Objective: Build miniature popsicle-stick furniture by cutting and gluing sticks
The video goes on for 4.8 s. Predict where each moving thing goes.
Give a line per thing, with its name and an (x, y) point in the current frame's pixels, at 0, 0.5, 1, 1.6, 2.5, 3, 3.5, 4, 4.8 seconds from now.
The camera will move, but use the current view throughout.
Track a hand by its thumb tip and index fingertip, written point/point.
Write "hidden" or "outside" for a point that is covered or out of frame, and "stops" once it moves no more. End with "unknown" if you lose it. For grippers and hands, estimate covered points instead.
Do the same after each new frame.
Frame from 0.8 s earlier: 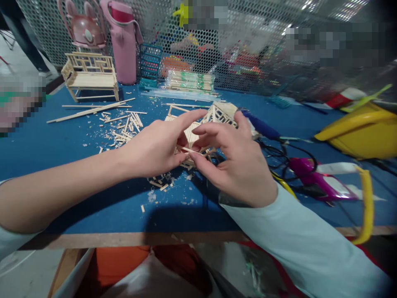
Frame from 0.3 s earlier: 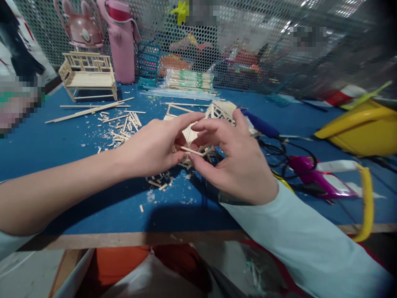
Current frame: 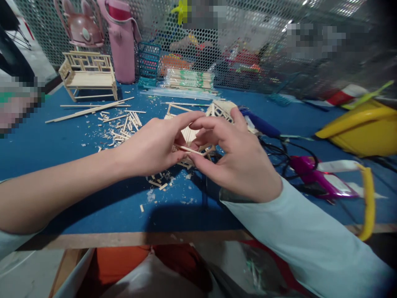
short thin wooden stick: (191, 151) (190, 151) (190, 150) (189, 149) (190, 150) (185, 147) (183, 146) (185, 146) (188, 131)
left hand: (199, 154)/(222, 124) (196, 155)/(219, 117) (197, 155)/(219, 116) (192, 153)/(214, 117) (194, 155)/(213, 119) (189, 158)/(213, 116) (195, 154)/(210, 120) (191, 156)/(209, 120) (203, 143)/(212, 102)
right hand: (204, 155)/(200, 134) (204, 155)/(201, 136) (203, 156)/(200, 140) (202, 155)/(199, 140) (210, 157)/(203, 134) (209, 155)/(204, 133) (206, 153)/(205, 131) (207, 154)/(206, 131) (224, 141)/(226, 121)

